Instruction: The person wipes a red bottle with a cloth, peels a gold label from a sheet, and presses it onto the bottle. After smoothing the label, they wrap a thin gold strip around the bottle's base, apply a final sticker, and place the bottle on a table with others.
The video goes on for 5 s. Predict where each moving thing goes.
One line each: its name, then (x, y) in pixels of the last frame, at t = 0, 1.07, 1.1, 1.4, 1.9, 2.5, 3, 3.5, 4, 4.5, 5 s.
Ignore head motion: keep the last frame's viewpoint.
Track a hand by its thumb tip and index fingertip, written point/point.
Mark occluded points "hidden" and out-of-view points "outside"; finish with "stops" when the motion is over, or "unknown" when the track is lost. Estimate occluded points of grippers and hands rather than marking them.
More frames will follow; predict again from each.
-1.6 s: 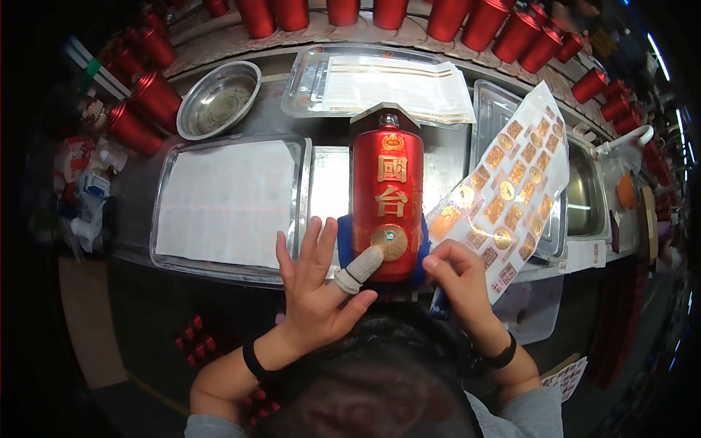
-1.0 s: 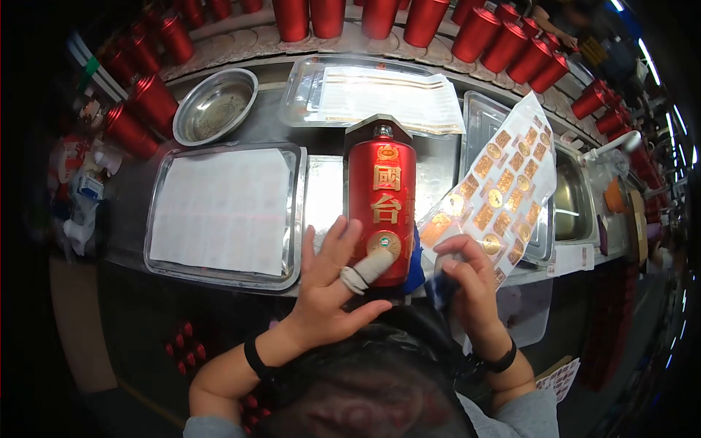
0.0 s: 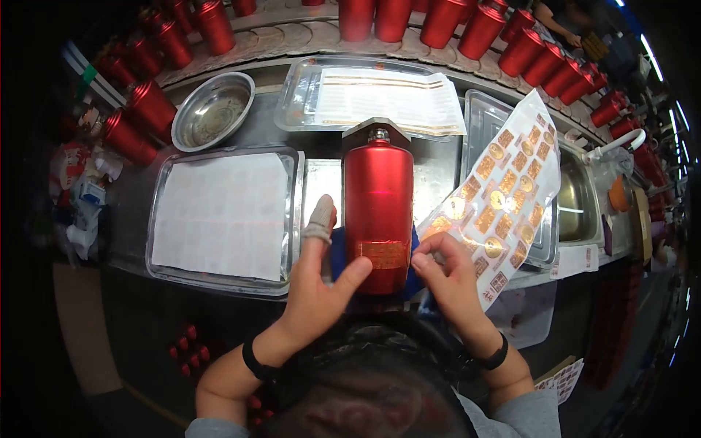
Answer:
left hand: (369, 262)/(327, 203) (374, 253)/(341, 196) (374, 253)/(341, 196) (375, 256)/(342, 196) (363, 249)/(339, 198) stops
right hand: (410, 259)/(418, 256) (390, 257)/(414, 250) (390, 257)/(413, 250) (392, 255)/(414, 249) (388, 246)/(413, 251) (385, 254)/(416, 250) (382, 255)/(414, 249) (386, 255)/(414, 249) (393, 248)/(412, 250) (403, 246)/(416, 250) (399, 254)/(414, 253)

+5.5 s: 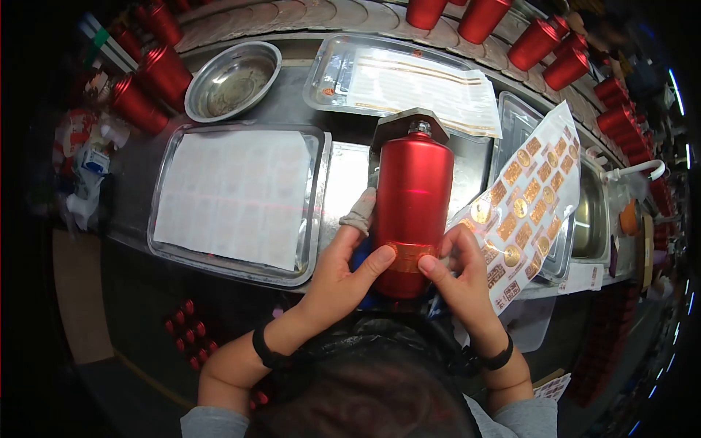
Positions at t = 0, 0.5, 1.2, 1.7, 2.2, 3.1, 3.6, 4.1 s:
dark blue squeegee: hidden hidden hidden (436, 302) (435, 302) (463, 267) (423, 269) (365, 269)
left hand: (393, 250)/(373, 197) (393, 252)/(374, 196) (391, 251)/(372, 198) (389, 248)/(373, 201) (394, 258)/(372, 200) (383, 262)/(372, 202) (394, 302)/(383, 239) (376, 304)/(337, 233)
right hand: (418, 260)/(443, 256) (419, 258)/(444, 256) (419, 260)/(443, 254) (419, 258)/(443, 254) (420, 258)/(442, 253) (453, 262)/(468, 247) (431, 282)/(417, 261) (373, 294)/(358, 282)

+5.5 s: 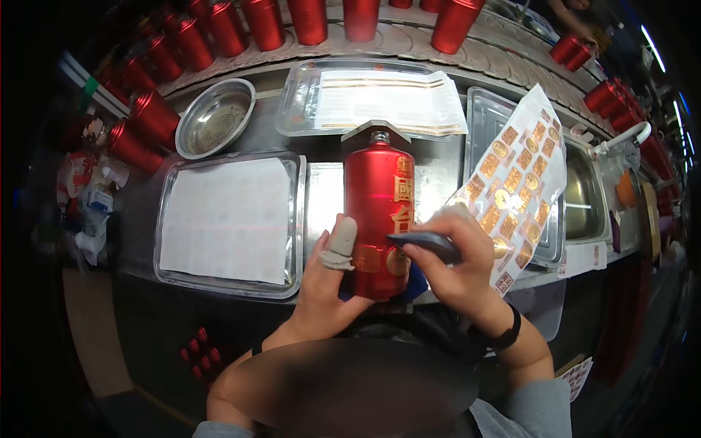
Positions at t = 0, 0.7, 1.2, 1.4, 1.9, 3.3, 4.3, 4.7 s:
dark blue squeegee: (426, 244) (441, 285) (395, 297) (412, 293) (446, 254) (431, 291) (434, 293) (430, 306)
rectangular gold label: hidden hidden hidden hidden (398, 258) (381, 258) (393, 257) (396, 261)
left hand: (380, 297)/(351, 223) (370, 284)/(389, 255) (371, 298)/(370, 246) (381, 296)/(370, 232) (378, 294)/(347, 223) (382, 287)/(335, 208) (383, 283)/(336, 207) (379, 274)/(335, 205)
right hand: (408, 251)/(416, 236) (422, 288)/(435, 280) (407, 311)/(392, 302) (413, 297)/(410, 288) (445, 243)/(451, 233) (406, 249)/(415, 256) (418, 254)/(419, 251) (417, 263)/(418, 259)

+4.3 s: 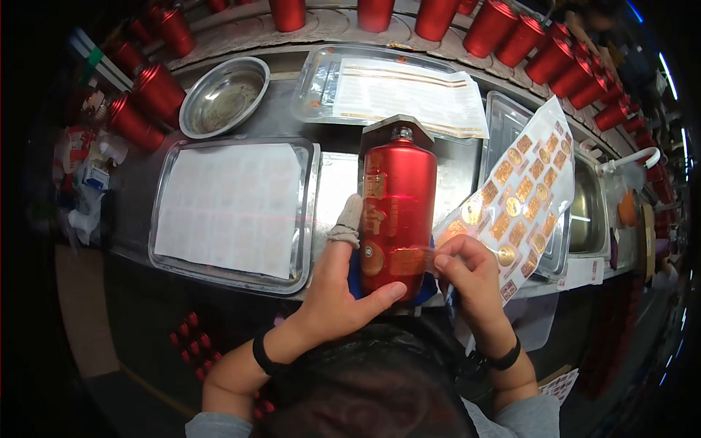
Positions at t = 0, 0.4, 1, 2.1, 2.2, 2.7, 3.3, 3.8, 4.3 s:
dark blue squeegee: (449, 300) (449, 315) (442, 299) (444, 294) (447, 293) (445, 295) (442, 297) (445, 302) (449, 307)
left hand: (400, 287)/(355, 204) (397, 278)/(355, 202) (406, 266)/(361, 197) (384, 251)/(356, 194) (382, 253)/(356, 197) unknown
right hand: (436, 259)/(437, 256) (439, 270)/(440, 267) (431, 258)/(434, 257) (432, 255)/(434, 253) (433, 254)/(436, 251) (417, 262)/(431, 247) (432, 254)/(432, 249) (425, 257)/(430, 247) (432, 259)/(435, 251)

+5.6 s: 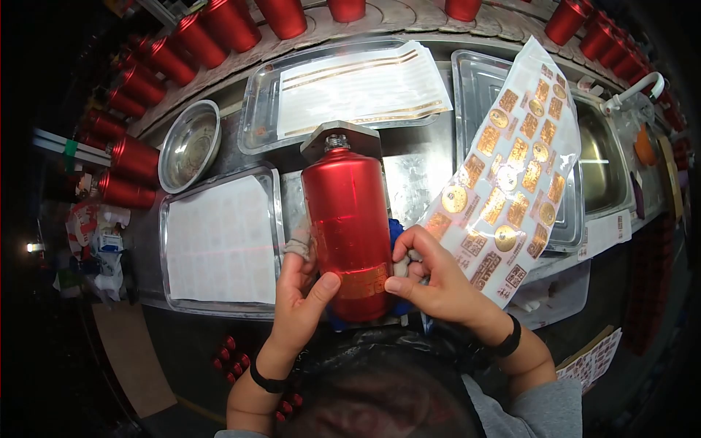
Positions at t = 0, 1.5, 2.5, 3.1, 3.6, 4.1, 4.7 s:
dark blue squeegee: hidden (424, 323) (398, 291) (397, 289) (421, 284) (403, 291) (422, 287)
right hand: (383, 285)/(397, 262) (379, 280)/(397, 263) (391, 277)/(396, 261) (388, 282)/(403, 262) (412, 273)/(425, 257) (391, 291)/(393, 284) (405, 294)/(415, 278)

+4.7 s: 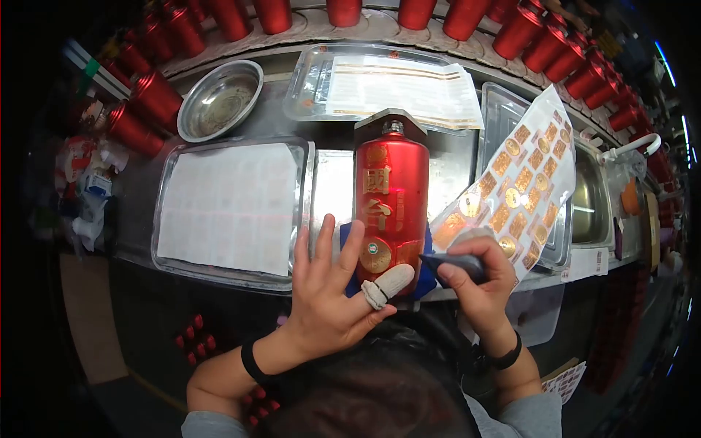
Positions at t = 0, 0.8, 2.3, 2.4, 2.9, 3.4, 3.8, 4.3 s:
red bottle with gold characters: (391, 211) (394, 211) (391, 210) (391, 210) (389, 210) (392, 211) (393, 195) (394, 171)
dark blue squeegee: (453, 266) (459, 257) (445, 272) (424, 274) (440, 272) (444, 266) (442, 270) (473, 97)
left hand: (390, 306)/(400, 272) (399, 287)/(373, 203) (374, 291)/(366, 233) (375, 290)/(371, 231) (401, 284)/(408, 226) (380, 279)/(396, 220) (397, 285)/(423, 227) (358, 260)/(315, 175)
right hand: (438, 271)/(448, 258) (445, 245)/(452, 236) (418, 276)/(430, 266) (413, 273)/(416, 265) (420, 272)/(438, 261) (419, 271)/(436, 261) (427, 279)/(436, 262) (472, 72)/(472, 72)

